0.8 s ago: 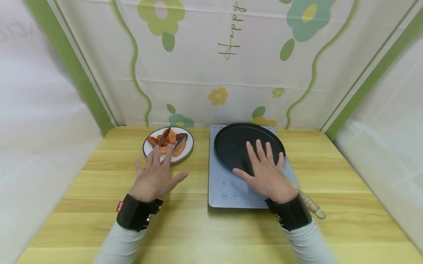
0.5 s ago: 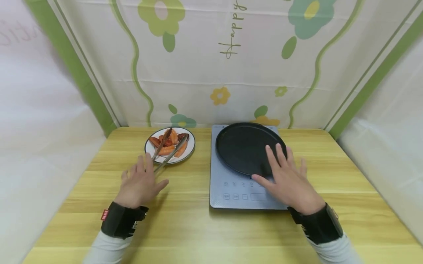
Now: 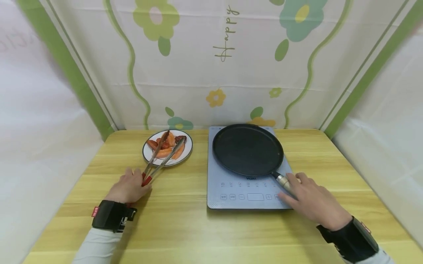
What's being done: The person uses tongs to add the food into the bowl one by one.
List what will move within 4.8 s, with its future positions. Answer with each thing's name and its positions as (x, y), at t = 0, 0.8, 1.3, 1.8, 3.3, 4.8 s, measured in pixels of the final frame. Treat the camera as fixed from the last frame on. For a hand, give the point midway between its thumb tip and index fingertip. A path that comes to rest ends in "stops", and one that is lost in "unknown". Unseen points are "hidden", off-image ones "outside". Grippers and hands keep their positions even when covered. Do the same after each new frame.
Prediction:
metal tongs with red handles: (157, 160) (155, 159) (154, 158) (154, 154) (155, 148) (163, 147)
left hand: (143, 183) (143, 187) (139, 180) (139, 175) (134, 157) (144, 164)

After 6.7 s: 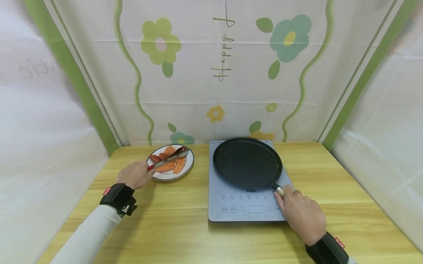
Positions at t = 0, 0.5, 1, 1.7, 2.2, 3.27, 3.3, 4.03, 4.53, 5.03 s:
metal tongs with red handles: (163, 162) (162, 163) (161, 162) (163, 161) (168, 157) (190, 153) (190, 153) (202, 156) stops
dark red round meat piece: (182, 150) (182, 150) (180, 148) (183, 144) (188, 138) (214, 138) (214, 138) (225, 146) (225, 147) (226, 149)
left hand: (148, 176) (146, 179) (145, 179) (147, 180) (152, 176) (172, 172) (173, 172) (185, 172) (185, 170) (188, 168)

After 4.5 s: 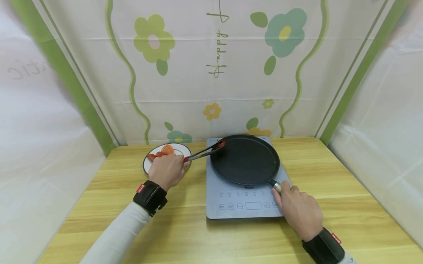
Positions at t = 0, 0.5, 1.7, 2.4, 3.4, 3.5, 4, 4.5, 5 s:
metal tongs with red handles: (200, 154) (202, 153) (204, 157) (201, 156) (184, 150) (181, 150) (169, 156) (163, 162) (162, 168)
left hand: (182, 168) (185, 167) (187, 174) (183, 173) (165, 172) (163, 173) (152, 180) (144, 185) (144, 193)

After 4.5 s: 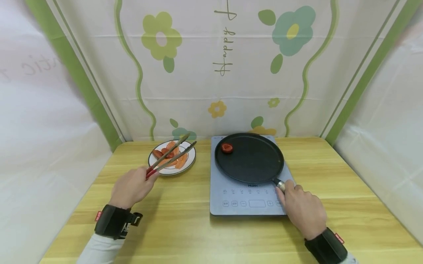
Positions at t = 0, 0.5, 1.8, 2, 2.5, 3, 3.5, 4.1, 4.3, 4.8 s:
metal tongs with red handles: (168, 158) (167, 165) (170, 173) (171, 173) stops
left hand: (150, 181) (149, 188) (161, 198) (163, 199) (167, 197) (165, 194) stops

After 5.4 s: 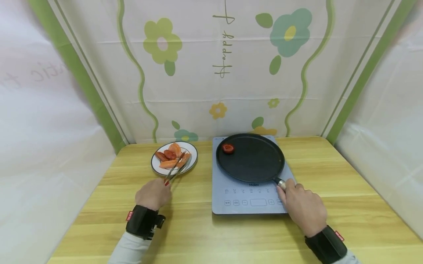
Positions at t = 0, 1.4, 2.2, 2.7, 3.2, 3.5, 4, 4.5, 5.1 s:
metal tongs with red handles: (174, 171) (172, 173) (172, 169) (171, 168) (171, 165) (172, 165) (175, 163) (180, 160) (192, 161)
orange ridged meat piece: (184, 160) (183, 159) (183, 158) (183, 156) (186, 152) (186, 150) (190, 147) (195, 146) (210, 146)
left hand: (166, 193) (162, 192) (159, 191) (159, 190) (158, 188) (160, 185) (162, 184) (164, 184) (176, 184)

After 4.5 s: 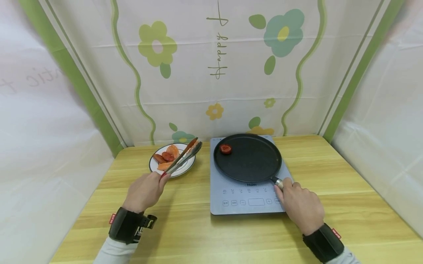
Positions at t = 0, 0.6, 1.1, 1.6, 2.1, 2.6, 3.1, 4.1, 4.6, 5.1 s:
metal tongs with red handles: (177, 162) (189, 163) (201, 161) (208, 164) (211, 167) (211, 170) (210, 172) (195, 168) (187, 168) (181, 167)
orange ridged meat piece: (192, 147) (207, 147) (220, 147) (228, 150) (229, 155) (229, 159) stops
left hand: (162, 185) (174, 185) (186, 185) (194, 185) (196, 187) (197, 190) (197, 192) (182, 191) (176, 190) (172, 192)

